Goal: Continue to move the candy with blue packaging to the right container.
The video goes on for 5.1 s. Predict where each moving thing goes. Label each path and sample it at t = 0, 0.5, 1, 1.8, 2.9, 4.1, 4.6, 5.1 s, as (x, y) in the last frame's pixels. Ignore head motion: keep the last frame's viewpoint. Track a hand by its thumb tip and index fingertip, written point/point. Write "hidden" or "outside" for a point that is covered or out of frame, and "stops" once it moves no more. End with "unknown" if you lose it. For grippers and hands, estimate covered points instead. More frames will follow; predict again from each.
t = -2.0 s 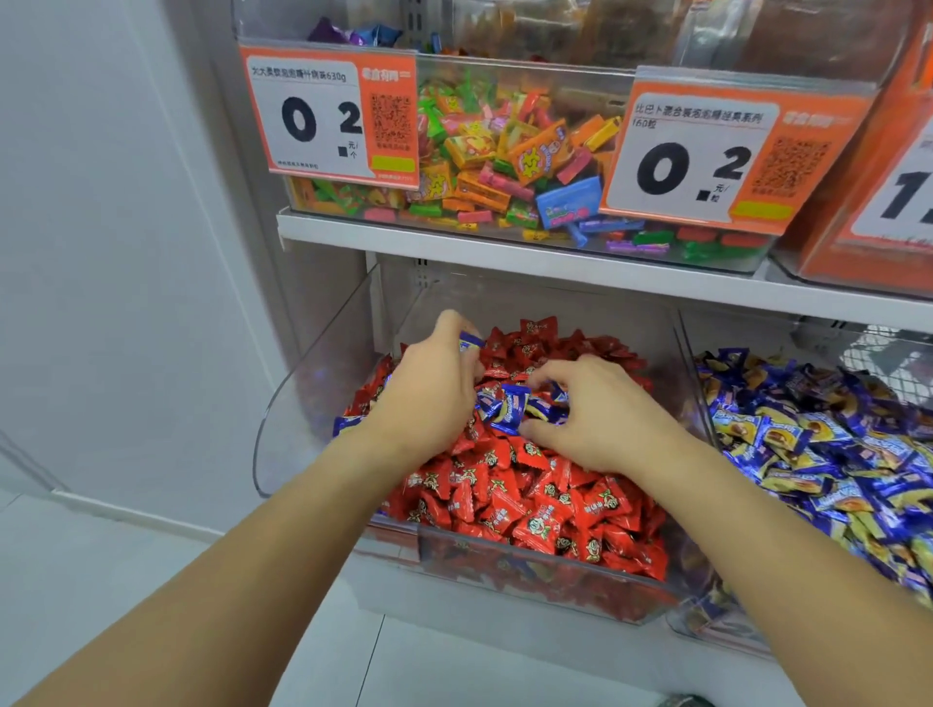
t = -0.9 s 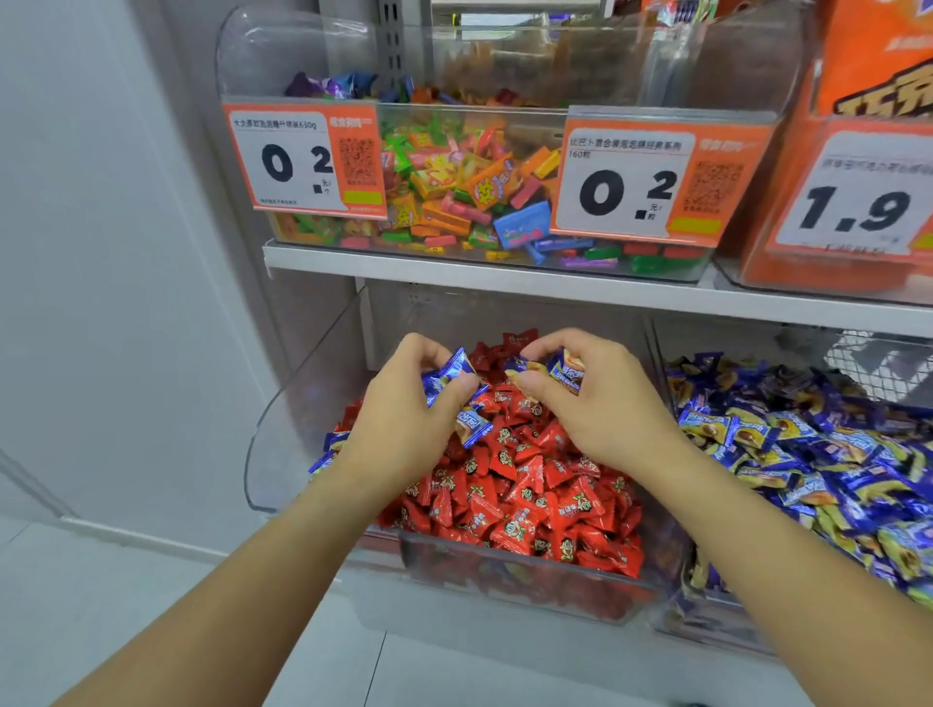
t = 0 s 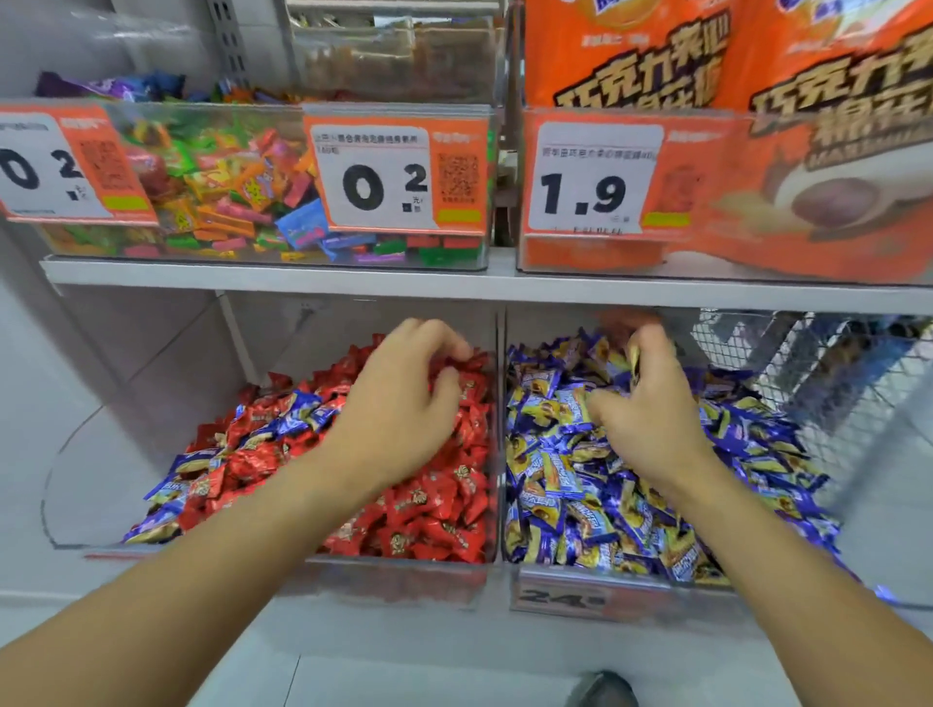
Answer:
bunch of blue-wrapped candies: (299, 414) (249, 416) (195, 419) (176, 375) (217, 391) (261, 415) (472, 370) hidden
left hand: (446, 372)/(464, 357) (297, 438)/(292, 431) (244, 416)/(246, 407) (218, 367)/(208, 384) (257, 348)/(276, 385) (292, 400)/(302, 392) (460, 359)/(471, 349) (611, 402)/(616, 325)
right hand: (586, 393)/(613, 365) (354, 392)/(333, 378) (306, 436)/(294, 426) (256, 436)/(262, 405) (264, 355)/(264, 376) (339, 429)/(366, 445) (476, 326)/(458, 346) (657, 320)/(659, 356)

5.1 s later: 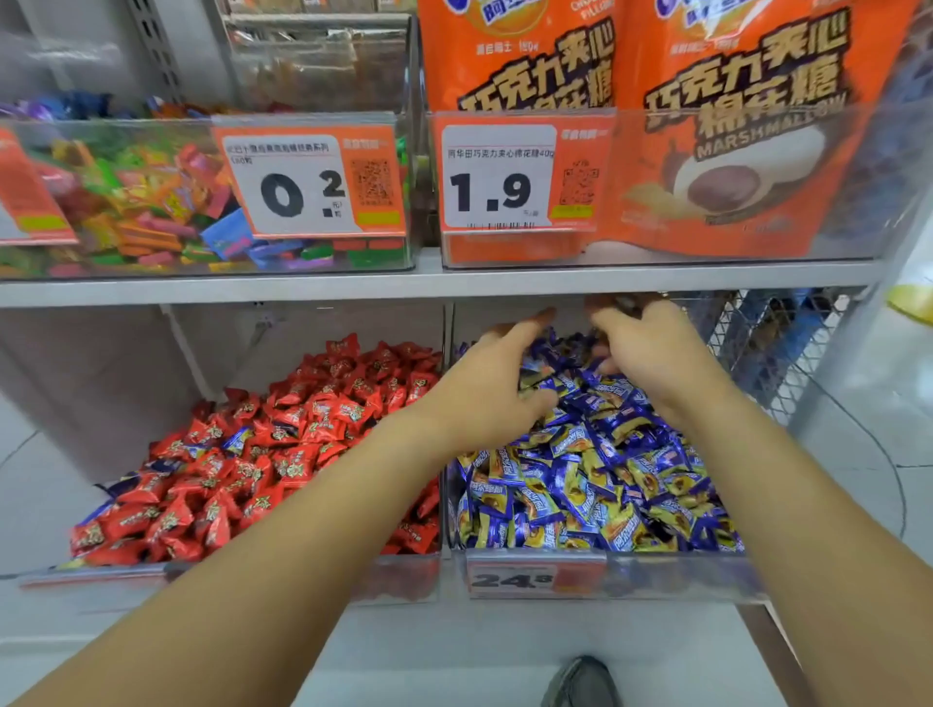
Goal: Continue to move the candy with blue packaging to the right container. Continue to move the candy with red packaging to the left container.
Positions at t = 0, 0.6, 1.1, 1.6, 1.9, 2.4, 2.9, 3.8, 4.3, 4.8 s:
handful of blue and red candies: hidden hidden (205, 447) (182, 476) (222, 450) hidden hidden hidden hidden hidden
bunch of blue-wrapped candies: hidden hidden hidden hidden hidden (216, 448) (158, 427) (163, 441) (156, 486) (158, 411)
bunch of blue-wrapped candies: hidden hidden hidden hidden hidden (138, 362) (138, 362) (138, 362) (224, 392) (224, 358)
left hand: (550, 388)/(552, 315) (308, 453)/(285, 438) (209, 483)/(184, 492) (199, 507)/(161, 499) (214, 496)/(212, 424) (232, 459)/(244, 416) (152, 432)/(171, 428) (161, 453)/(164, 449) (167, 507)/(153, 482) (172, 393)/(186, 410)
right hand: (588, 308)/(595, 341) (521, 365)/(521, 351) (191, 448)/(185, 409) (204, 506)/(160, 492) (230, 473)/(217, 449) (281, 426)/(268, 377) (272, 379)/(278, 349) (272, 367)/(231, 380) (307, 474)/(319, 424) (300, 402)/(306, 404)

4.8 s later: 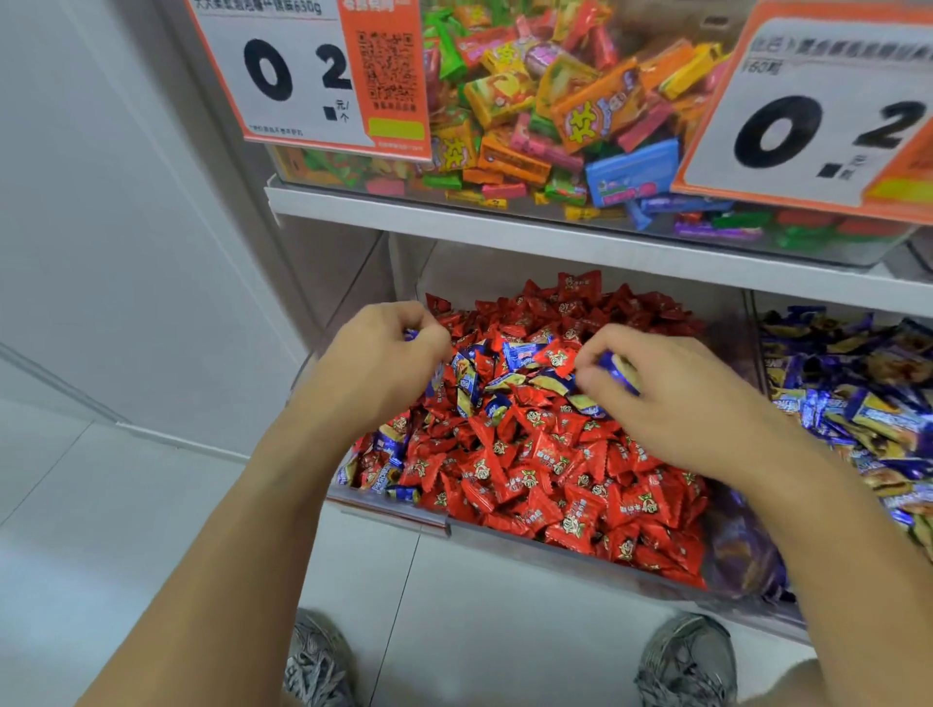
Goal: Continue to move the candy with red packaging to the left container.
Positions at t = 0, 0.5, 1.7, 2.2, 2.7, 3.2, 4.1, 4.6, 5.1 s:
bunch of blue-wrapped candies: (423, 350) (476, 376) (564, 392) hidden hidden hidden hidden hidden hidden
bunch of blue-wrapped candies: (618, 373) (646, 364) (708, 393) hidden hidden hidden hidden hidden hidden
bunch of blue-wrapped candies: hidden hidden hidden (553, 375) (509, 371) (464, 367) (472, 355) (423, 329) (431, 327)
bunch of blue-wrapped candies: hidden hidden hidden hidden hidden hidden (535, 349) (515, 344) (521, 328)
left hand: (437, 332)/(449, 354) (501, 382)/(498, 378) (611, 353)/(614, 363) outside/(906, 351) (547, 384)/(549, 336) (486, 395)/(486, 323) (468, 362)/(477, 328) (434, 333)/(452, 321) (436, 358)/(437, 369)
right hand: (575, 374)/(576, 374) (597, 362)/(607, 366) (627, 331)/(610, 329) outside (723, 368)/(707, 349) (495, 360)/(498, 345) (518, 360)/(504, 319) (488, 372)/(490, 342) (481, 340)/(479, 333)

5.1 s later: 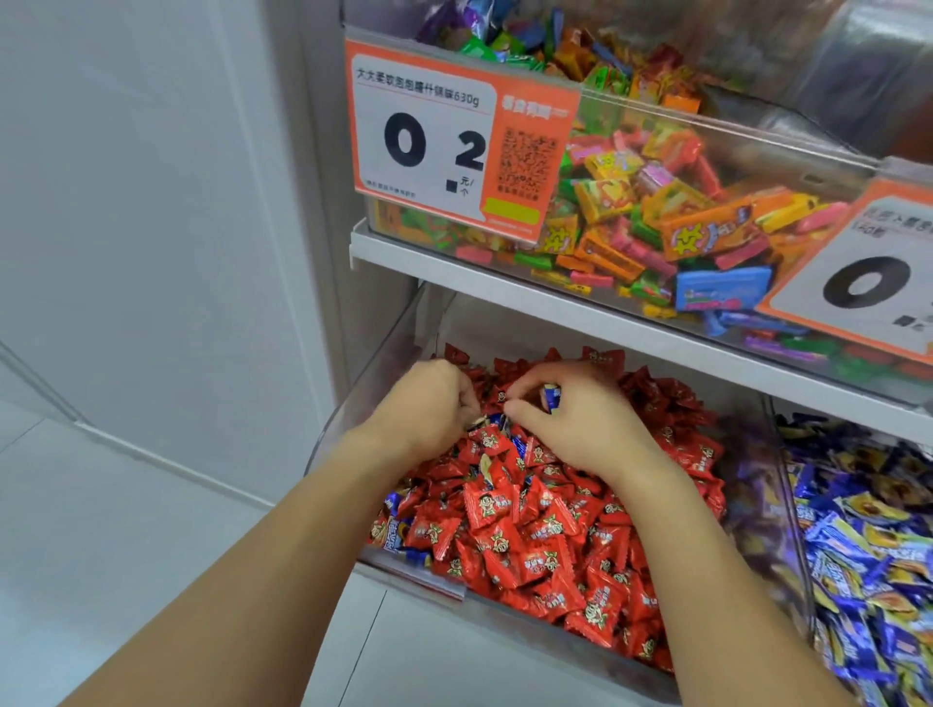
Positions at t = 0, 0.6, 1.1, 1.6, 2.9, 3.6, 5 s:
bunch of blue-wrapped candies: (466, 384) (476, 383) (516, 415) (524, 406) outside hidden hidden
bunch of blue-wrapped candies: (550, 396) (539, 397) (566, 397) (579, 426) outside hidden hidden
left hand: (456, 412)/(456, 423) (460, 365)/(466, 371) (505, 359)/(521, 390) (530, 385)/(527, 402) (905, 516)/outside (552, 470)/(541, 417) (485, 464)/(467, 444)
right hand: (509, 402)/(507, 395) (511, 401)/(515, 388) (535, 387)/(544, 391) (542, 443)/(541, 409) outside/(899, 474) (834, 517)/(815, 457) (526, 408)/(551, 418)

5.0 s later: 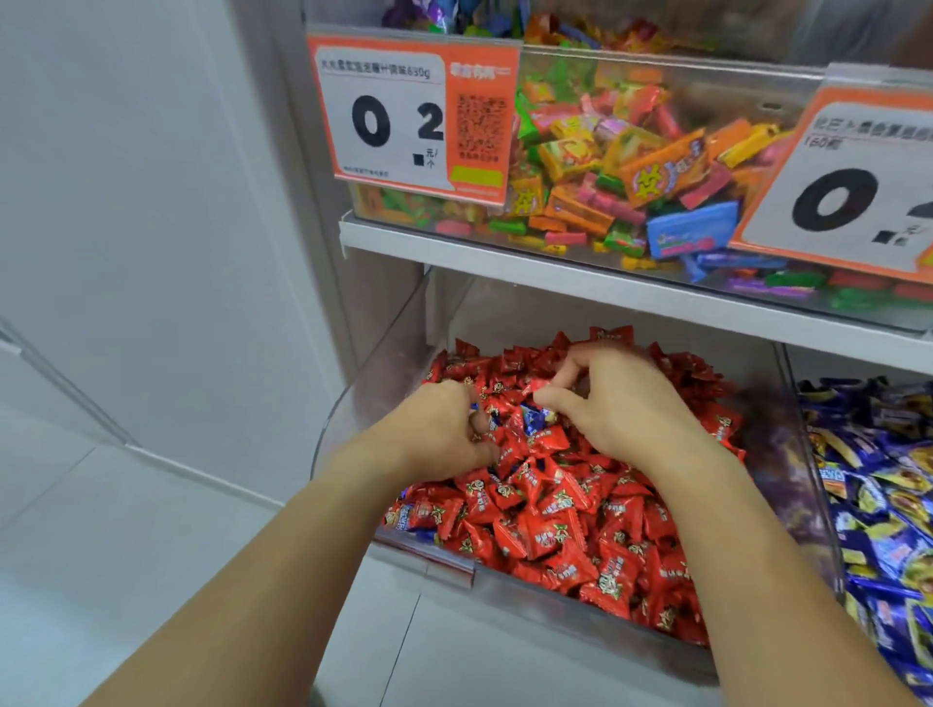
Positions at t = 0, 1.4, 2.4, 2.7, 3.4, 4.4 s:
bunch of blue-wrapped candies: (478, 415) (442, 387) (442, 397) (412, 370) (459, 408) hidden
bunch of blue-wrapped candies: (534, 420) (524, 419) (548, 430) (465, 436) (526, 415) hidden
left hand: (494, 448)/(476, 429) (472, 400)/(464, 378) (474, 395)/(443, 419) (451, 366)/(428, 390) (484, 366)/(487, 404) (798, 516)/(751, 452)
right hand: (529, 387)/(555, 396) (536, 413)/(520, 415) (495, 458)/(496, 444) (432, 475)/(442, 415) (516, 380)/(490, 371) (848, 484)/(807, 430)

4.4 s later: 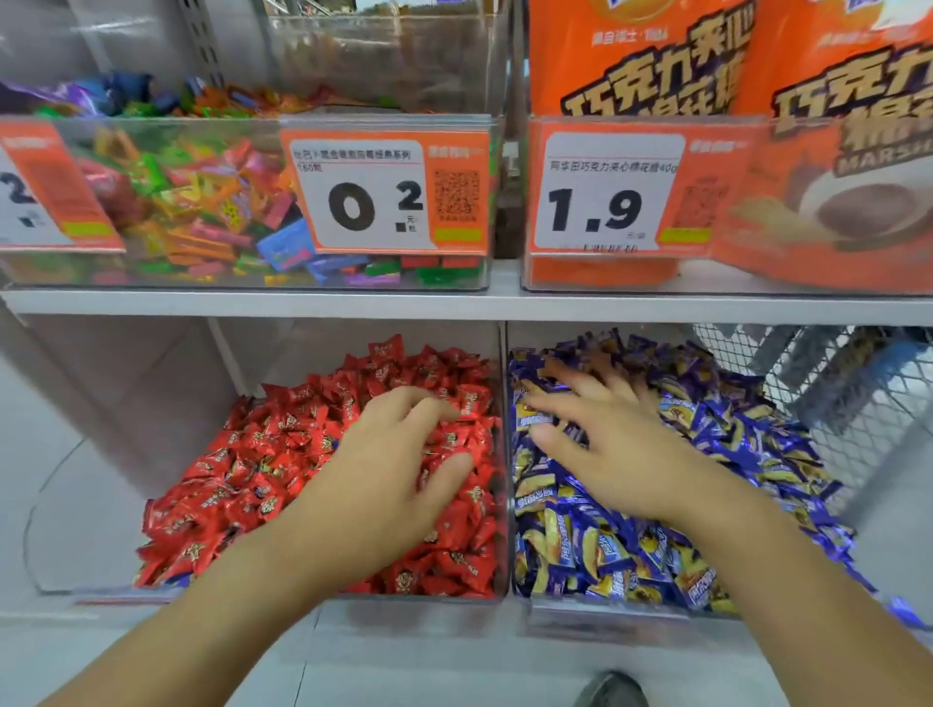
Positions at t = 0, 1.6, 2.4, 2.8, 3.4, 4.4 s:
handful of red-wrapped candies: hidden hidden (285, 485) (267, 426) hidden hidden
left hand: (476, 455)/(463, 414) (260, 528)/(233, 488) (267, 485)/(257, 443) (247, 494)/(221, 458) (237, 484)/(248, 445) (295, 508)/(311, 479)

